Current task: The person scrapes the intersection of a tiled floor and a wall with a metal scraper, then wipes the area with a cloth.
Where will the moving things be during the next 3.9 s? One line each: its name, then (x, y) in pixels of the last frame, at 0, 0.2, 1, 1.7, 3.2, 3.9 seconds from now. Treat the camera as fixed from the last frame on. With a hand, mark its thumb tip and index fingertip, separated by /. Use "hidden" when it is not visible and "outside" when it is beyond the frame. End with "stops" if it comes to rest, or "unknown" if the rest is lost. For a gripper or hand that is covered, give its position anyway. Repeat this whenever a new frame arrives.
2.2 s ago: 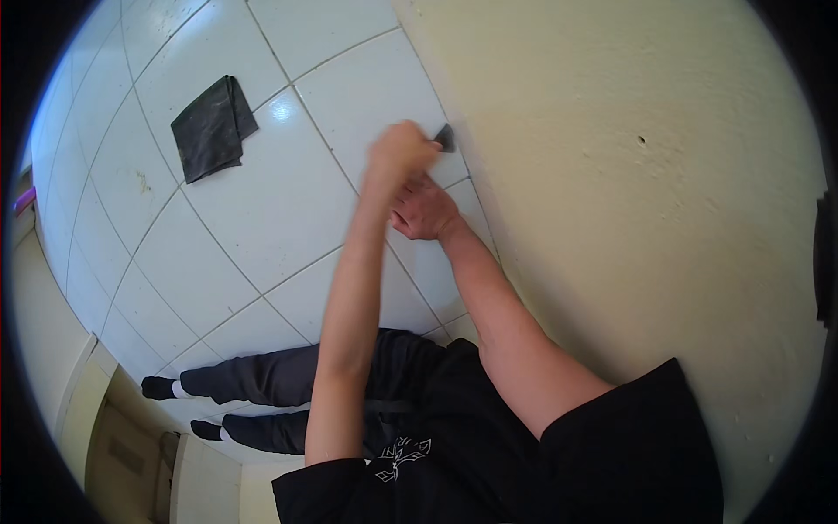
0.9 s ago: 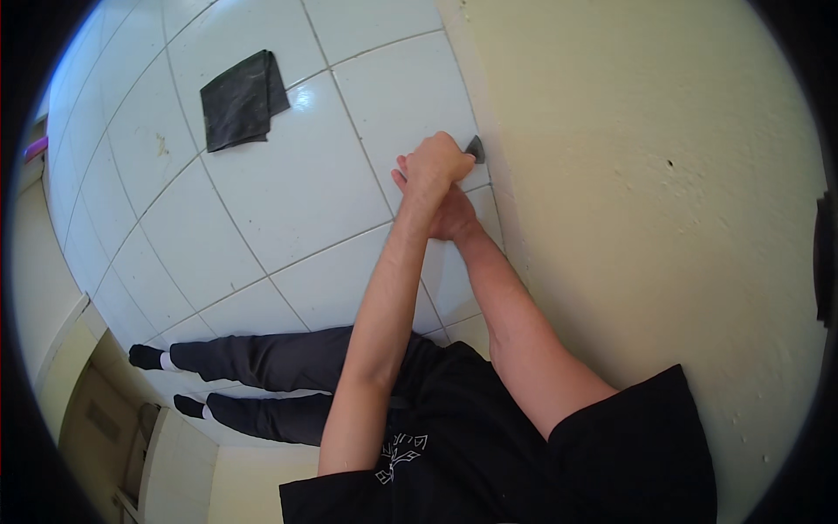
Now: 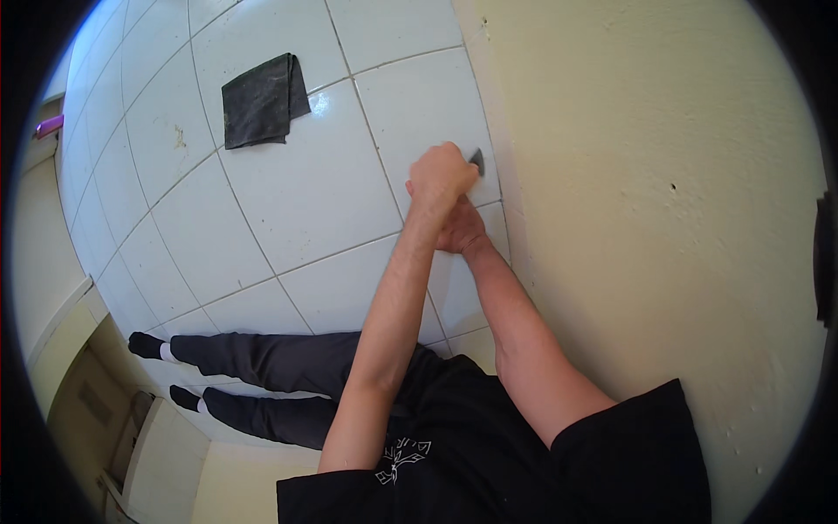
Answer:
metal scraper: (473, 162) (474, 151) (429, 125) (437, 109) (474, 140) (470, 148)
left hand: (469, 168)/(454, 171) (467, 157)/(459, 170) (438, 135)/(428, 146) (436, 118)/(426, 127) (466, 145)/(452, 153) (467, 154)/(454, 160)

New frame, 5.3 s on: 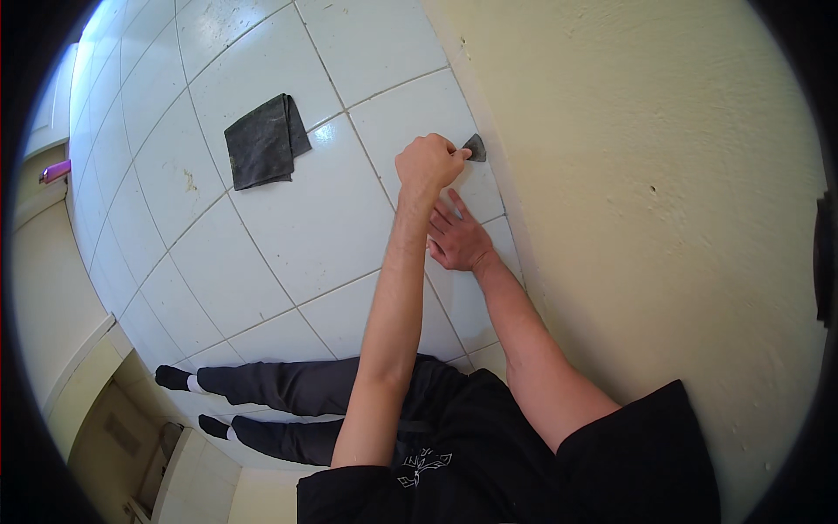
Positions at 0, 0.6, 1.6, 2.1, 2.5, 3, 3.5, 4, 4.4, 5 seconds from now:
metal scraper: (467, 151) (448, 127) (404, 94) (426, 92) (447, 101) (425, 75) (433, 69) (467, 160) (468, 170) (434, 74)
left hand: (465, 156)/(450, 163) (443, 129)/(430, 140) (410, 98)/(396, 110) (426, 99)/(416, 111) (444, 109)/(433, 117) (434, 87)/(422, 96) (439, 83)/(428, 93) (472, 172)/(461, 184) (470, 171)/(455, 175) (439, 77)/(425, 91)

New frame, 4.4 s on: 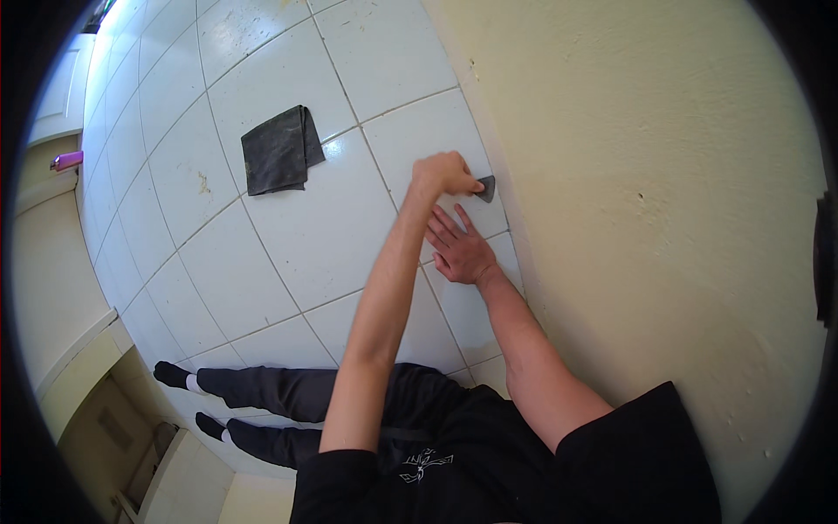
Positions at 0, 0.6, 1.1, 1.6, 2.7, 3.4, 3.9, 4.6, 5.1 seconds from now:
metal scraper: (479, 187) (450, 94) (475, 163) (464, 136) (500, 228) (499, 227) (469, 198) (483, 164) (469, 161)
left hand: (481, 188)/(466, 192) (454, 97)/(441, 109) (476, 161)/(458, 173) (470, 140)/(459, 158) (497, 248)/(471, 241) (499, 236)/(482, 244) (469, 202)/(454, 211) (472, 169)/(462, 178) (466, 171)/(458, 172)

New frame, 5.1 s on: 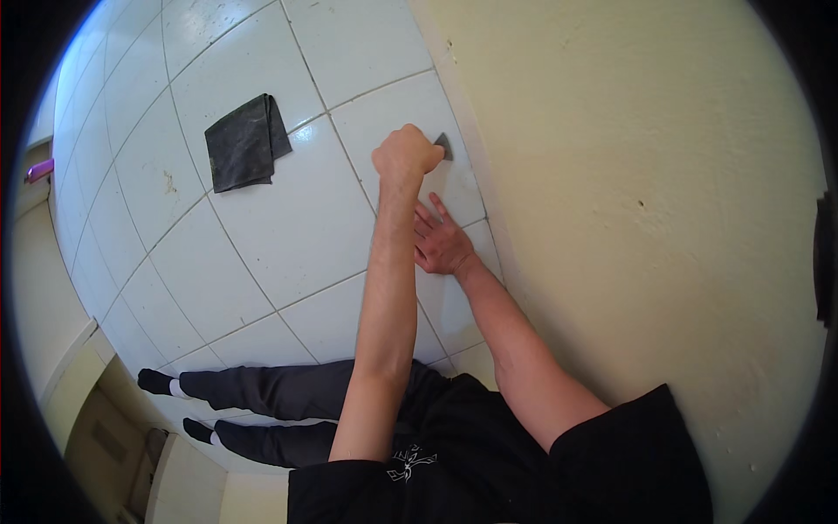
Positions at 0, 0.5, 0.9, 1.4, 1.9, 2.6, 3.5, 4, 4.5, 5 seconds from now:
metal scraper: (439, 147) (443, 148) (401, 154) (314, 177) stops
dark gray cloth: (245, 144) (245, 144) (245, 144) (245, 144) (245, 135) (217, 165) (199, 149) (226, 99) (352, 103) (394, 122)
left hand: (436, 158)/(428, 158) (446, 154)/(429, 160) (407, 170)/(399, 163) (314, 193)/(307, 173) (247, 166)/(232, 156) (156, 142)/(190, 148) (132, 144)/(134, 149) (185, 100)/(193, 84) (430, 109)/(433, 96) (463, 202)/(458, 197)

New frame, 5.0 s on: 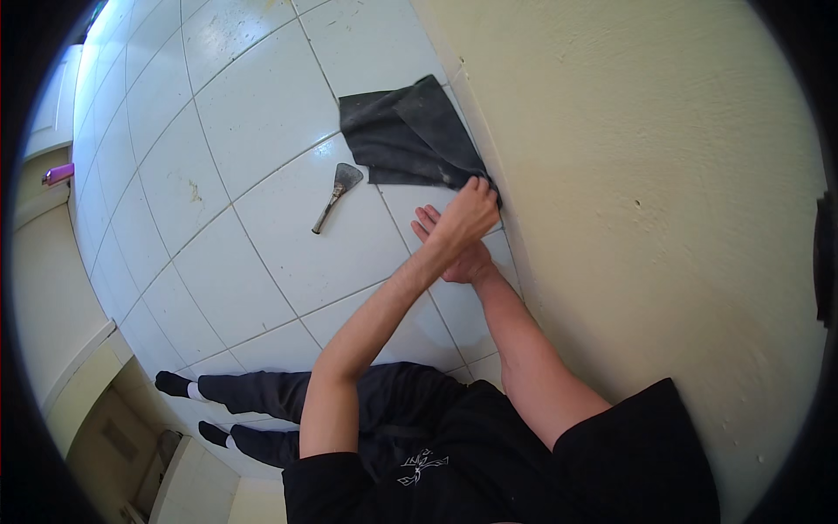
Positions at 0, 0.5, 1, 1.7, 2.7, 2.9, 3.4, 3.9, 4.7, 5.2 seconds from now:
metal scraper: (338, 191) (338, 191) (338, 191) (338, 191) (338, 191) (338, 191) (338, 191) (338, 191) (319, 177) (214, 199)
dark gray cloth: (412, 136) (441, 179) (424, 154) (381, 125) (373, 108) (336, 106) (263, 148) (241, 155) stops
left hand: (481, 212)/(476, 208) (488, 260)/(487, 257) (474, 220)/(476, 215) (466, 154)/(457, 153) (447, 128)/(449, 122) (407, 80)/(401, 74) (253, 108)/(244, 105) (304, 204)/(299, 194) (323, 193)/(316, 188) (218, 212)/(211, 214)

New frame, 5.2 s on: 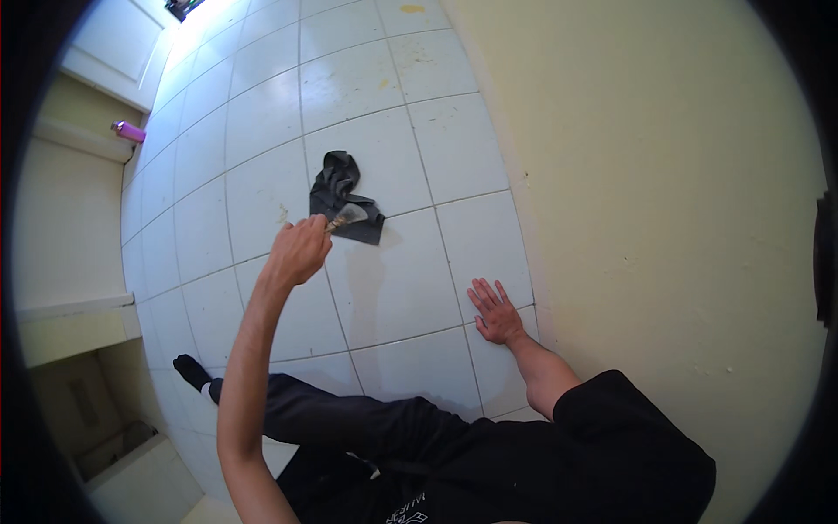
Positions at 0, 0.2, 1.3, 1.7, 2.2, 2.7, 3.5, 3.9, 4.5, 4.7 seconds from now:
metal scraper: (337, 221) (284, 203) (156, 230) (222, 249) (280, 194) (400, 185) (479, 226) (472, 231) (469, 259) (474, 252)
dark gray cloth: (342, 196) (342, 196) (342, 196) (342, 196) (342, 196) (342, 196) (266, 158) (318, 133) (477, 199) (472, 210)
left hand: (323, 235)/(314, 235) (269, 221)/(262, 222) (154, 256)/(151, 258) (215, 271)/(216, 275) (275, 212)/(278, 216) (377, 216)/(388, 199) (257, 155)/(250, 144) (317, 136)/(314, 120) (459, 212)/(486, 202) (441, 216)/(462, 225)
right hand: (476, 318)/(468, 289) (476, 319)/(468, 290) (476, 333)/(468, 306) (479, 335)/(472, 310) (410, 191)/(413, 175) (392, 184)/(377, 188) (468, 226)/(463, 238) (465, 233)/(460, 245) (461, 258)/(457, 261) (463, 249)/(459, 253)

